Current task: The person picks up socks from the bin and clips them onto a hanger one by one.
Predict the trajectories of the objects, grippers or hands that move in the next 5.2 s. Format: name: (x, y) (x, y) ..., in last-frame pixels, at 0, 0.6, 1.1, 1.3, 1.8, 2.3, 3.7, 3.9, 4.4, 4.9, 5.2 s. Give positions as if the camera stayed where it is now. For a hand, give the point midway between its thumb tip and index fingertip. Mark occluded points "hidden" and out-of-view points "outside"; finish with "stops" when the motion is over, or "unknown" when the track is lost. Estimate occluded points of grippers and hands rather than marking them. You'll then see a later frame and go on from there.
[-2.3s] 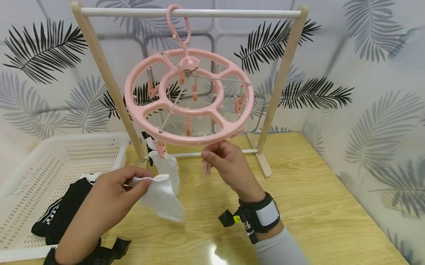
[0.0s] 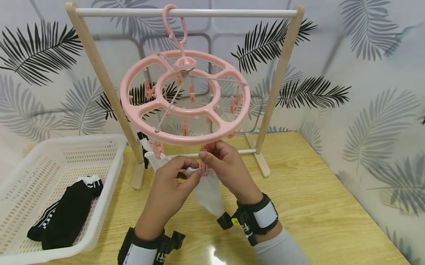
pink round clip hanger: (185, 96) (186, 97) (192, 94) (196, 94) (194, 95) (193, 96) (188, 96) (189, 96) (191, 98) (191, 98) (187, 93)
plain white sock: (209, 191) (174, 179) stops
left hand: (203, 167) (188, 155) (185, 141) (186, 141) (185, 142) (184, 144) (165, 143) (165, 143) (163, 142) (161, 141) (158, 138)
right hand: (204, 152) (202, 151) (201, 151) (202, 151) (200, 153) (197, 155) (238, 134) (228, 137) (219, 141) (220, 143) (216, 142)

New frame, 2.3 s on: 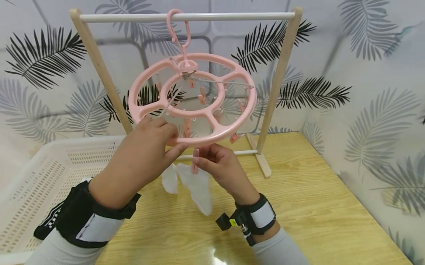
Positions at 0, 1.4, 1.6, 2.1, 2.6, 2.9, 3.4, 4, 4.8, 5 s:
left hand: (184, 144) (166, 143) (166, 143) (164, 142) (162, 142) (160, 139) (159, 136) (129, 128) (103, 166) (101, 176)
right hand: (197, 156) (237, 134) (227, 138) (219, 142) (220, 144) (216, 143) (208, 145) (212, 148) stops

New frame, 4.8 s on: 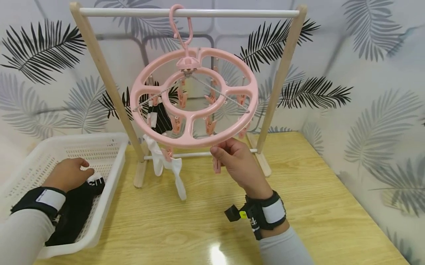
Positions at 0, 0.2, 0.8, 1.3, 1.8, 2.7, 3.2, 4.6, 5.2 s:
plain black sock: (75, 212) (75, 212) (78, 210) (81, 204) (102, 165) (203, 196) (212, 187) stops
left hand: (102, 165) (100, 176) (96, 180) (103, 165) (106, 149) (199, 172) (204, 168) (201, 164) (193, 147)

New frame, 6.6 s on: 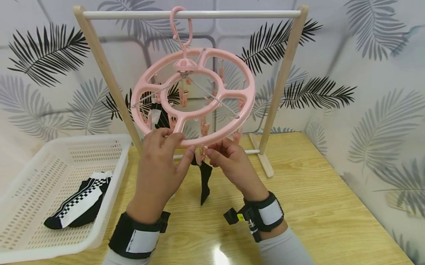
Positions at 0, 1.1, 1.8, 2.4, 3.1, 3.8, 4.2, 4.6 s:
pink round clip hanger: (193, 95) (188, 99) (187, 102) (184, 101) (182, 101) (200, 95) (197, 95) (196, 94)
left hand: (192, 142) (181, 141) (169, 137) (164, 138) (164, 141) (158, 145) (139, 129) (120, 122)
right hand: (209, 148) (233, 140) (226, 132) (217, 146) (212, 151) (209, 151) stops

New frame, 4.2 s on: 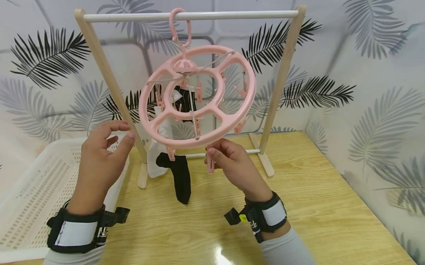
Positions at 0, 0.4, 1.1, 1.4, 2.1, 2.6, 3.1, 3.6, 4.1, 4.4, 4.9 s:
black and white checkered sock: (70, 212) (70, 212) (70, 212) (89, 200) (93, 205) (91, 205) (89, 200) (103, 171) (129, 179) (156, 187) (204, 192)
left hand: (140, 131) (121, 124) (112, 164) (112, 174) (110, 182) (109, 181) (110, 170) (111, 152) (134, 159) (159, 169) (205, 173)

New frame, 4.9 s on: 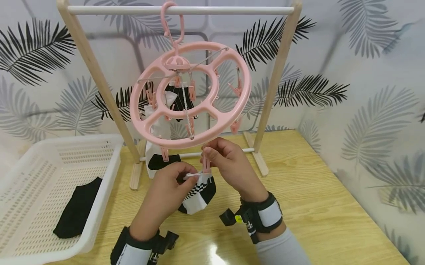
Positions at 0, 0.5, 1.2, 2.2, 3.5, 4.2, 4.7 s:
pink round clip hanger: (191, 93) (191, 94) (190, 94) (190, 93) (191, 93) (187, 97) (183, 99)
left hand: (199, 172) (206, 171) (203, 167) (194, 163) (179, 144) (171, 146) (162, 145)

